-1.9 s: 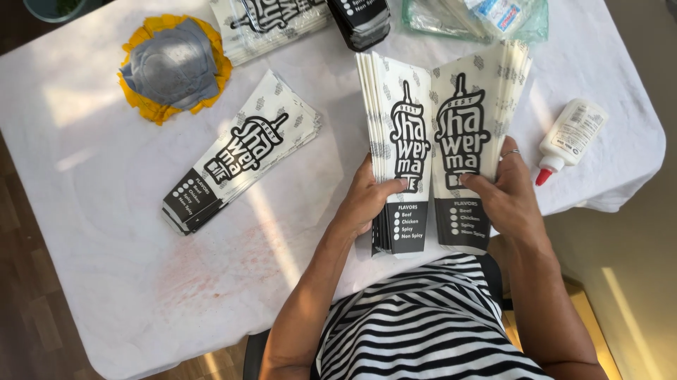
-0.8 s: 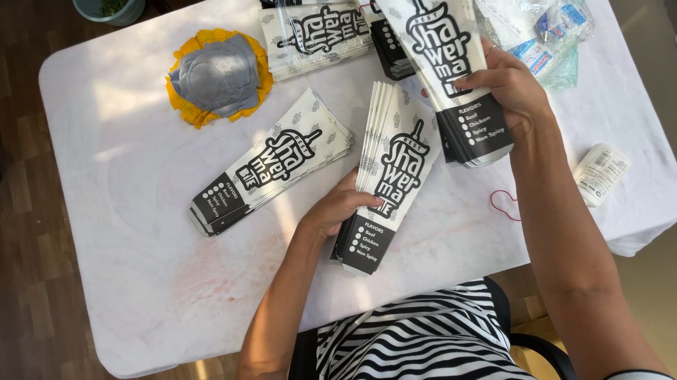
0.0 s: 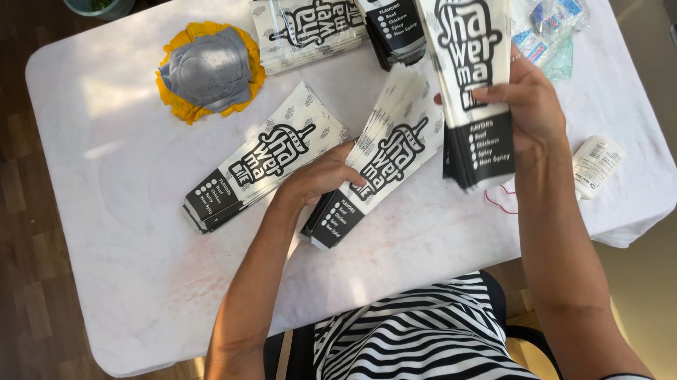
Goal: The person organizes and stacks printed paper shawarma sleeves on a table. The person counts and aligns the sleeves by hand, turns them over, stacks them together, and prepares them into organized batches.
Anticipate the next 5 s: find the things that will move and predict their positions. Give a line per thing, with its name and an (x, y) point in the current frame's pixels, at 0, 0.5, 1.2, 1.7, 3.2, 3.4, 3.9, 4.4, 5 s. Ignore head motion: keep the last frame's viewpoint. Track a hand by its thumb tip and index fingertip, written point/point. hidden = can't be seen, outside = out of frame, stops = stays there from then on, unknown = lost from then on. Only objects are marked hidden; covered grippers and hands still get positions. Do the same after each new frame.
stack of printed shawarma sleeves: (474, 79) (471, 142) (411, 180) (403, 178) (403, 232) (399, 232) (407, 226) (406, 229) (393, 209)
stack of printed shawarma sleeves: (379, 164) (377, 162) (359, 235) (359, 235) hidden hidden hidden hidden hidden
red rubber band: (501, 197) (501, 197) (501, 197) (501, 197) (501, 197) (501, 197) (529, 162) (553, 132) (548, 133)
left hand: (362, 183)/(380, 152) (343, 182)/(349, 134) (390, 166)/(383, 163) (400, 177)/(384, 161) (354, 230)/(339, 218) (346, 224)/(344, 209) (338, 220)/(347, 215) (343, 219)/(342, 225) (333, 212)/(331, 208)
right hand: (472, 101)/(472, 51) (465, 175)/(475, 131) (411, 206)/(428, 177) (439, 188)/(467, 167) (460, 237)/(470, 192) (454, 235)/(465, 188) (511, 207)/(509, 197) (542, 147)/(553, 124) (438, 230)/(481, 137)

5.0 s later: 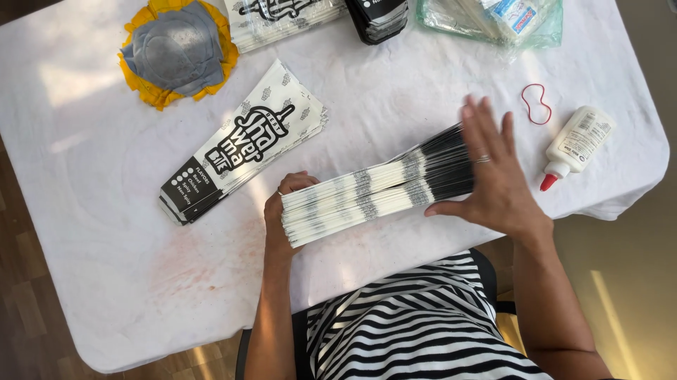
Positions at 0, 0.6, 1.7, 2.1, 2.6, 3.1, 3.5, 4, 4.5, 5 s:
stack of printed shawarma sleeves: (379, 192) (379, 184) (401, 147) (419, 146) (417, 168) (416, 172) (372, 166) (340, 166) (355, 159) (358, 161)
small batch of shawarma sleeves: hidden hidden hidden hidden hidden hidden hidden (447, 129) (443, 127) (433, 130)
left hand: (316, 198)/(314, 194) (327, 199)/(313, 190) (355, 172)/(290, 134) (414, 182)/(388, 153) (390, 206)/(385, 169) (409, 243)/(416, 193) (393, 225)/(389, 186) (384, 215)/(374, 183) (392, 207)/(379, 172) (390, 207)/(376, 172)
right hand: (425, 212)/(466, 111) (554, 177)/(493, 117) (406, 177)/(414, 151) (415, 155)/(422, 146) (422, 159)/(425, 142) (416, 173)/(426, 142) (397, 191)/(415, 157) (460, 144)/(479, 129) (446, 149)/(468, 137) (427, 156)/(446, 151)

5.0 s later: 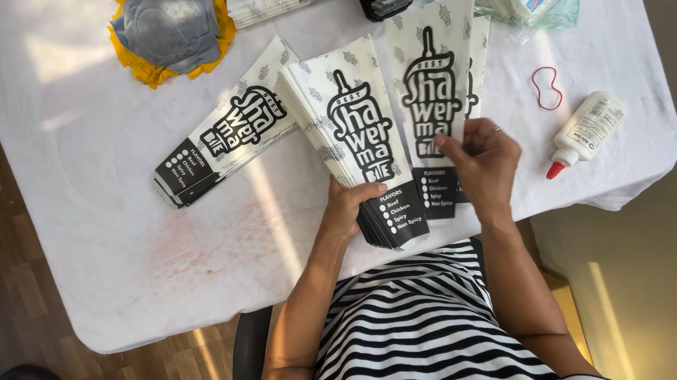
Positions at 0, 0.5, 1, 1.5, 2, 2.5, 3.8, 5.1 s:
small batch of shawarma sleeves: (436, 111) (455, 113) (446, 116) (455, 113) (447, 116) stops
right hand: (429, 138)/(449, 133) (440, 141)/(454, 141) (443, 136)/(471, 133) (435, 142)/(453, 139) (434, 140)/(450, 143) (431, 141)/(450, 143) (427, 144)/(455, 136) (456, 135)/(478, 133)

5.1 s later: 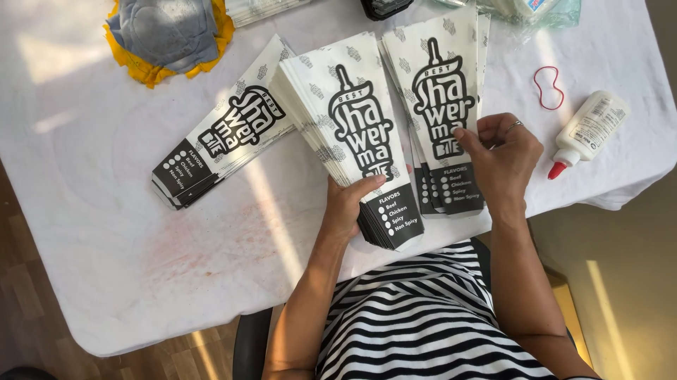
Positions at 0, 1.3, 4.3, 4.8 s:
stack of printed shawarma sleeves: (354, 137) (364, 137) (391, 124) (385, 126)
red rubber band: (548, 88) (548, 88) (548, 88) (569, 76)
left hand: (397, 178)/(383, 147) (406, 173)/(393, 142) (410, 164)/(401, 127) (400, 169)/(391, 124)
right hand: (455, 131)/(477, 129) (448, 128)/(487, 116) unknown

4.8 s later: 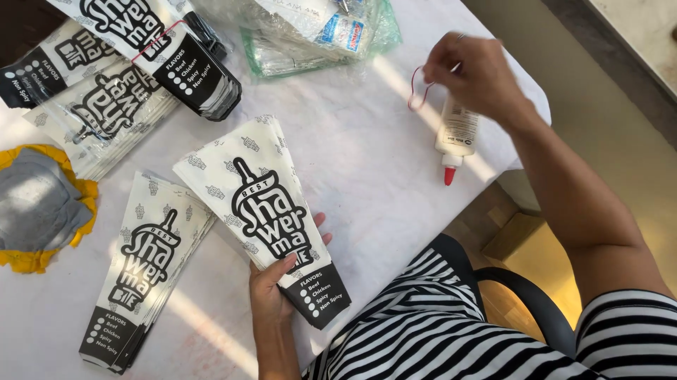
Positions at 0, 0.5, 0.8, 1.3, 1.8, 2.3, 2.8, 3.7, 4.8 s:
stack of printed shawarma sleeves: (267, 220) (302, 220) (287, 217) (289, 207) (291, 163) (285, 173) stops
stack of printed shawarma sleeves: (146, 266) (146, 266) (146, 266) (146, 266) (146, 266) (143, 261) (145, 306) (159, 320) (159, 320)
white glue bottle with red cap: (459, 129) (459, 129) (459, 129) (457, 133) (472, 141) (462, 147) (464, 155) (474, 183) (414, 229)
left hand: (296, 256)/(278, 206) (285, 257)/(278, 201) (271, 247)/(252, 207) (277, 259)/(237, 208) (279, 213)/(237, 161) (159, 314)/(86, 277) (184, 324)/(114, 333) (318, 266)/(312, 268) (306, 252)/(302, 263)
right hand: (432, 67)/(437, 70) outside/(564, 0) (468, 93)/(491, 78) (439, 125)/(485, 110) (485, 104)/(479, 109) (479, 113)/(473, 117) (492, 116)/(473, 125) (504, 157)/(512, 124) (435, 204)/(461, 189)

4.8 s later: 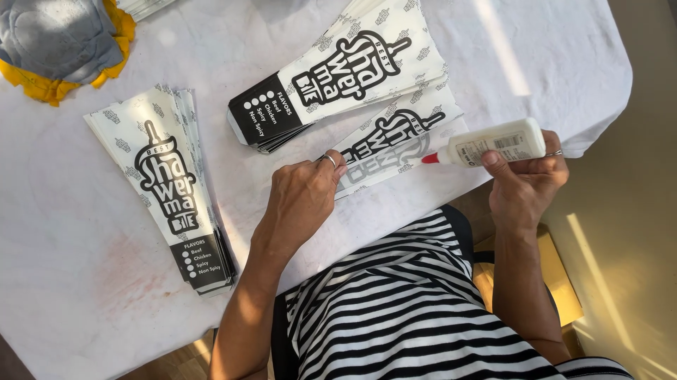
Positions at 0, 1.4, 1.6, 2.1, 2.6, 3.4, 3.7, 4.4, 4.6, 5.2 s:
white glue bottle with red cap: (492, 145) (353, 188) (401, 168) (533, 99) stops
single printed shawarma sleeve: (381, 146) (387, 142) (379, 146) (383, 151) (383, 149) (382, 171) (376, 177) (379, 207) (358, 225) (160, 207)
left hand: (340, 165)/(333, 176) (330, 153)/(329, 160) (339, 168)/(337, 170) (349, 186)/(351, 195) (355, 188)/(357, 187) (374, 237)/(370, 199) (363, 256)/(354, 213) (359, 245)/(361, 215) (317, 251)/(312, 231) (241, 209)/(230, 199)
right hand: (487, 153)/(519, 144) (365, 194)/(382, 169) (417, 169)/(437, 144) (489, 116)/(494, 118) (437, 154)/(433, 155) (431, 178)/(445, 142) (397, 191)/(409, 124) (404, 131)/(421, 86) (372, 109)/(363, 77) (465, 140)/(468, 125)

